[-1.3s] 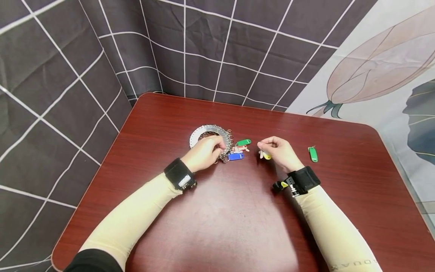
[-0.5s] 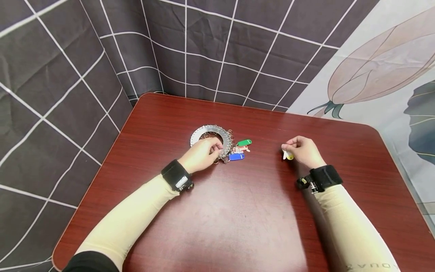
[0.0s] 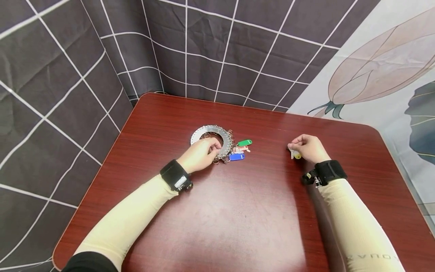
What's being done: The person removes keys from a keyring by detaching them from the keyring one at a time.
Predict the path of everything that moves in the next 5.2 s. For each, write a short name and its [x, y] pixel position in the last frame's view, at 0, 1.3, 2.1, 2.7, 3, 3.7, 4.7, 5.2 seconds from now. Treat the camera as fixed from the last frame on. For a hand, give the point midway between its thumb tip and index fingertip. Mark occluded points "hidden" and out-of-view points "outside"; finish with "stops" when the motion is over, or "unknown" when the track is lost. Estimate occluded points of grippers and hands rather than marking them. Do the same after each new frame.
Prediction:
left hand: [221, 150] [222, 151] [229, 156] [230, 158] [231, 158] [236, 158] [230, 147] [231, 147]
right hand: [295, 146] [283, 140] [237, 156] [239, 159] [242, 156] [244, 152] [238, 152] [231, 155]

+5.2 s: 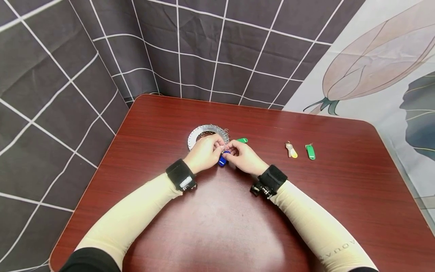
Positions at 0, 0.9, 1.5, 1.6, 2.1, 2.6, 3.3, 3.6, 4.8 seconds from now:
key with blue tag: [224, 159] [227, 157] [234, 158] [234, 158] [236, 156] [234, 156] hidden hidden hidden
right hand: [227, 154] [231, 152] [233, 152] [232, 152] [232, 148] stops

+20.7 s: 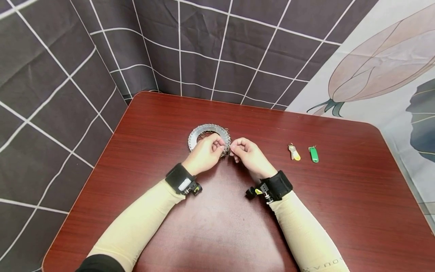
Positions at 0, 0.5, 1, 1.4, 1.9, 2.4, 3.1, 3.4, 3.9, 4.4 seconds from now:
key with blue tag: [241, 152] [241, 155] [241, 158] [241, 159] [241, 158] [238, 157] [237, 157] [240, 156] [243, 152] [260, 149]
right hand: [233, 147] [233, 147] [233, 150] [234, 149] [235, 149] [234, 150] [234, 150] [237, 146] [242, 143] [263, 141]

